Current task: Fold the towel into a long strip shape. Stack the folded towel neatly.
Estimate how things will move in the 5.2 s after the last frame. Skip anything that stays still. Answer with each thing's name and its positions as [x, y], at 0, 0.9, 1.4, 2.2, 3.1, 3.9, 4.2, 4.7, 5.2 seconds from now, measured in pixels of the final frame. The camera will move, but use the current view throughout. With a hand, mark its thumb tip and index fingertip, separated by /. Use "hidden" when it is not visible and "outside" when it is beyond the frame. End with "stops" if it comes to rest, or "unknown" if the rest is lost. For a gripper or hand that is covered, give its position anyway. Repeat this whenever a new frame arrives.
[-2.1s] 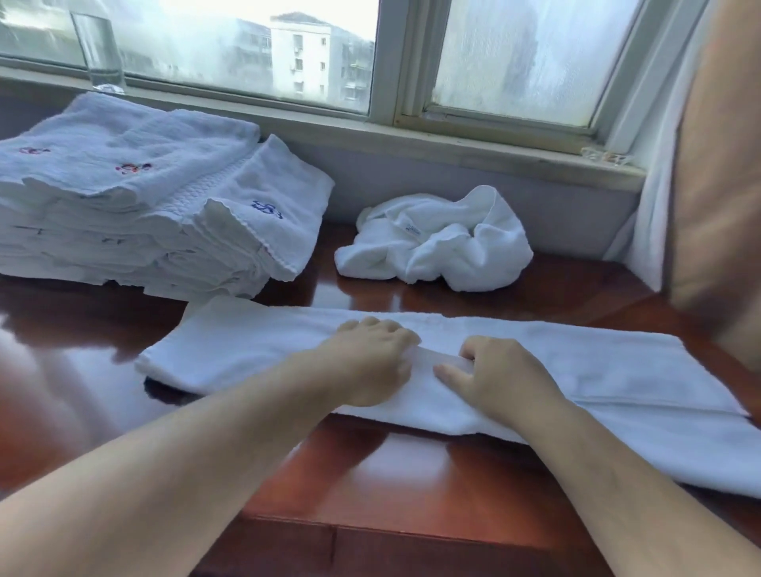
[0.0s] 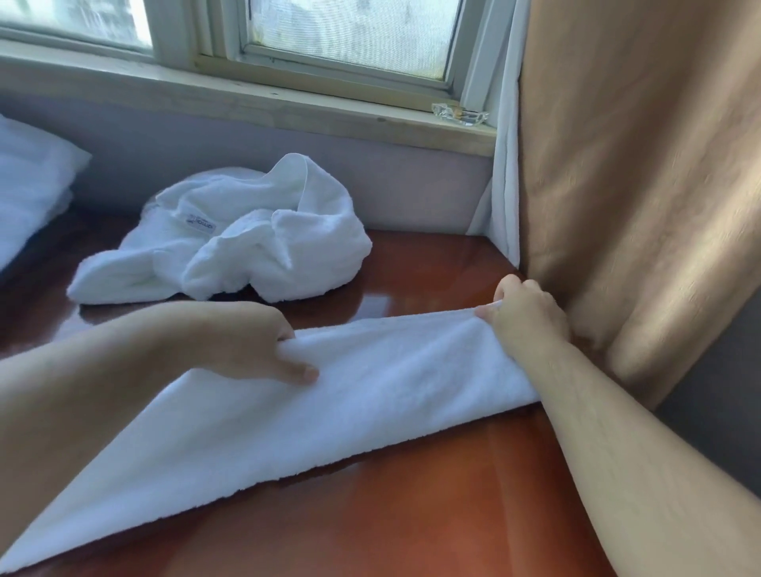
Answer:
white towel with bold blue flower logo: [303, 410] [158, 454] [112, 442] [148, 446] [178, 447] [79, 479] [60, 487] outside outside
left hand: [323, 370]/[278, 366] outside outside outside outside outside outside outside unknown
right hand: [481, 305]/[499, 306] [51, 400]/[103, 358] outside outside outside outside unknown

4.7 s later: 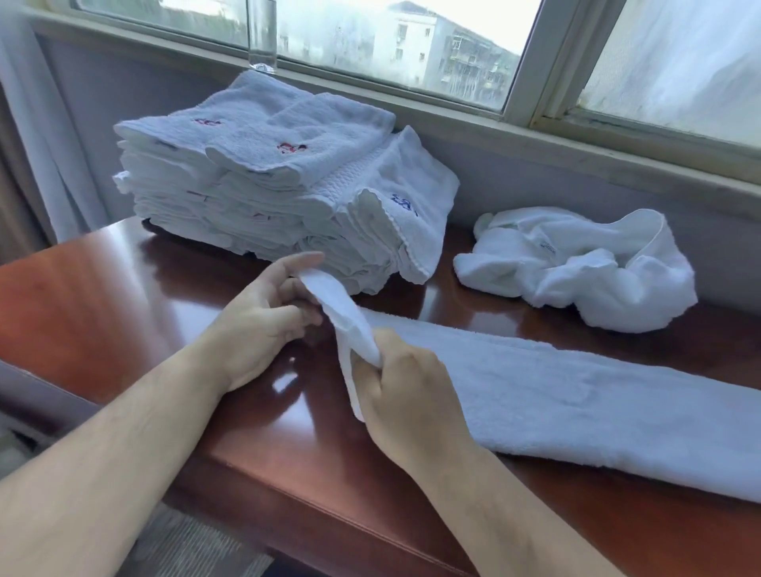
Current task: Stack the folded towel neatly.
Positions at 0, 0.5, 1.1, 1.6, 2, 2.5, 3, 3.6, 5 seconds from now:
white towel with bold blue flower logo: [565, 404] [484, 486] [645, 474] [695, 452] [714, 454] [691, 451] [694, 455] [712, 482] outside
left hand: [309, 317]/[324, 262] [371, 277]/[385, 285] [598, 388]/[590, 377] [664, 387]/[684, 382] [710, 403]/[732, 341] [693, 417]/[737, 379] [692, 411]/[725, 378] [704, 438]/[747, 436] unknown
right hand: [362, 354]/[372, 376] [428, 302]/[413, 317] [732, 433]/[711, 416] outside outside outside outside/[759, 350] [745, 387]/[760, 381] outside

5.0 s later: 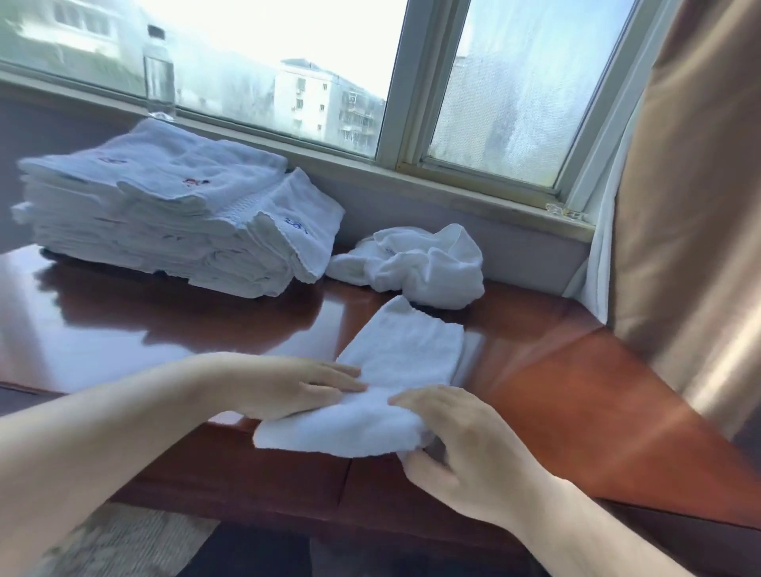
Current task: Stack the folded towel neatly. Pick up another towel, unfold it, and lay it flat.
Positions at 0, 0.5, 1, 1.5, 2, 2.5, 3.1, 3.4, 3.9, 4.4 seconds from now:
white towel with bold blue flower logo: [380, 387] [378, 265] [310, 282] [288, 261] [302, 199] [297, 211] [292, 219] [295, 219] [295, 204] [295, 204]
right hand: [402, 447]/[392, 423] [462, 153]/[427, 172] [374, 147]/[358, 155] [334, 189]/[337, 188] [345, 139]/[351, 141] [312, 179]/[325, 170] [292, 176]/[300, 172] [295, 181]/[304, 176] [383, 232]/[376, 237] [442, 284]/[460, 268]

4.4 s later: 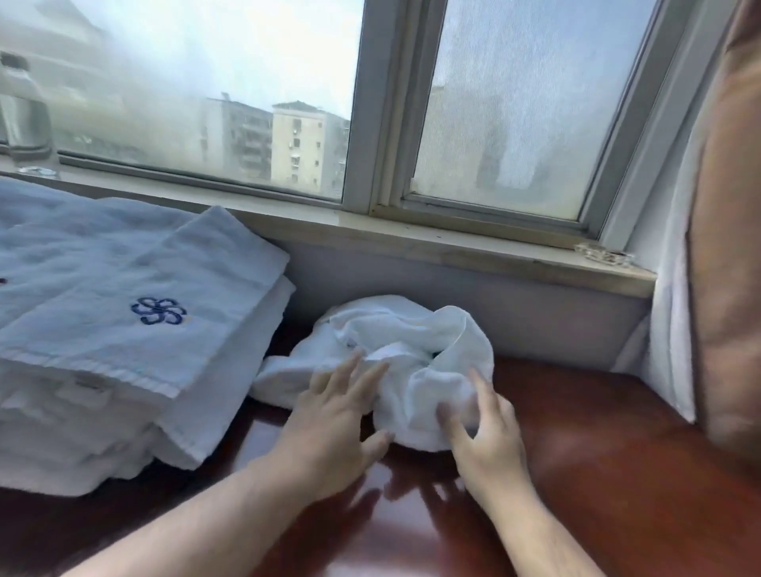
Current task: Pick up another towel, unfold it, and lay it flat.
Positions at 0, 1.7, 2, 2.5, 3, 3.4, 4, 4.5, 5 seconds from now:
white towel with faint purple emblem: [404, 369] [432, 504] [428, 498] [437, 461] [454, 470] [478, 562] outside outside outside
left hand: [395, 429]/[385, 354] [385, 386]/[416, 384] [349, 372]/[393, 373] [382, 390]/[407, 386] [381, 364]/[373, 361] [390, 413]/[380, 427] [454, 576]/[487, 539] [415, 570]/[440, 510] [407, 483]/[404, 480]
right hand: [438, 407]/[465, 370] [458, 361]/[454, 397] [418, 386]/[451, 362] [493, 322]/[502, 364] [494, 233]/[517, 295] [503, 326]/[484, 342] [476, 485]/[468, 477] [464, 565]/[425, 526] [492, 385]/[501, 326]

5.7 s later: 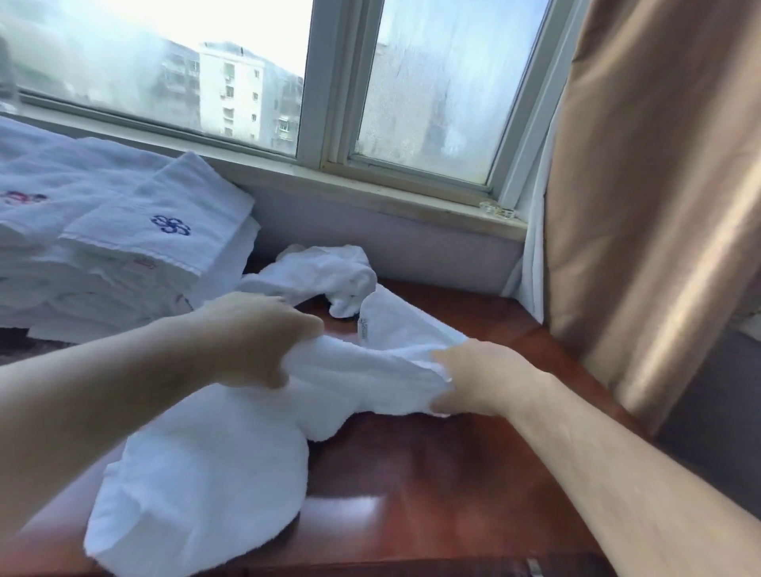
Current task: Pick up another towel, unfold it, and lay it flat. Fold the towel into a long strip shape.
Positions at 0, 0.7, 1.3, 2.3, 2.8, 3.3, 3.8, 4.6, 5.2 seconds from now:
white towel with faint purple emblem: [285, 410] [372, 453] [385, 447] [395, 422] [363, 446] [370, 435] [379, 437] [378, 434] [348, 441]
left hand: [285, 360]/[294, 341] [360, 382]/[365, 368] [387, 394]/[370, 373] [288, 343]/[295, 324] [259, 378]/[251, 347] [266, 312]/[289, 301] [282, 379]/[277, 352] [275, 328]/[267, 329] [237, 364]/[229, 337]
right hand: [429, 400]/[432, 369] [449, 372]/[459, 350] [525, 399]/[534, 380] [347, 356]/[351, 335] [353, 382]/[360, 392] [343, 388]/[347, 356] [364, 393]/[376, 366] [331, 385]/[344, 353] [307, 395]/[325, 355]

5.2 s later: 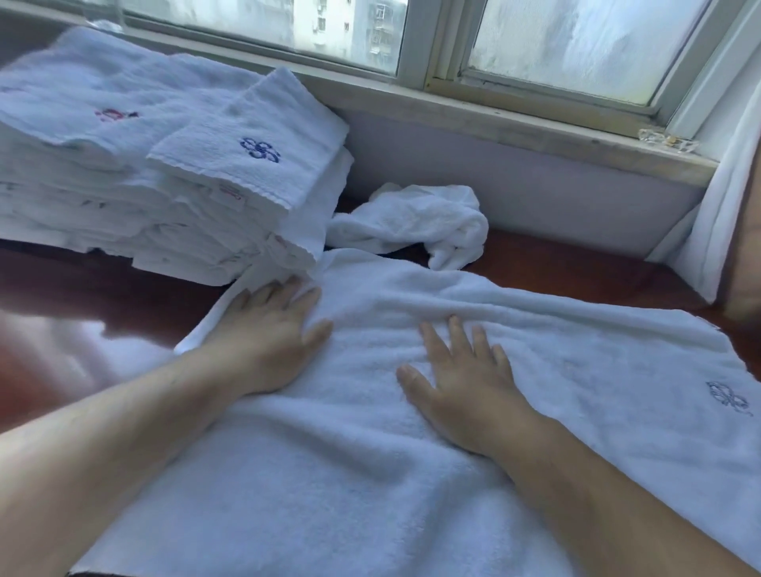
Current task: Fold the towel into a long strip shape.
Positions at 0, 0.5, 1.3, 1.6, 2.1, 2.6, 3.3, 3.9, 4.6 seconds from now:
white towel with faint purple emblem: [452, 428] [460, 438] [502, 427] [504, 423] [522, 408] [531, 399] [520, 400] [460, 366] [496, 400]
left hand: [327, 318]/[319, 286] [353, 329]/[341, 293] [602, 388]/[576, 339] [597, 393]/[578, 345] [603, 351]/[580, 326] [570, 319]/[560, 297] [515, 282]/[514, 275] [344, 237]/[377, 226] [358, 249]/[379, 240]
right hand: [404, 365]/[425, 318] [513, 361]/[514, 339] [718, 396]/[733, 380] [727, 413]/[753, 409] [645, 339]/[660, 341] [629, 324]/[638, 314] [603, 312]/[611, 310] [422, 266]/[425, 247] [459, 275]/[458, 263]

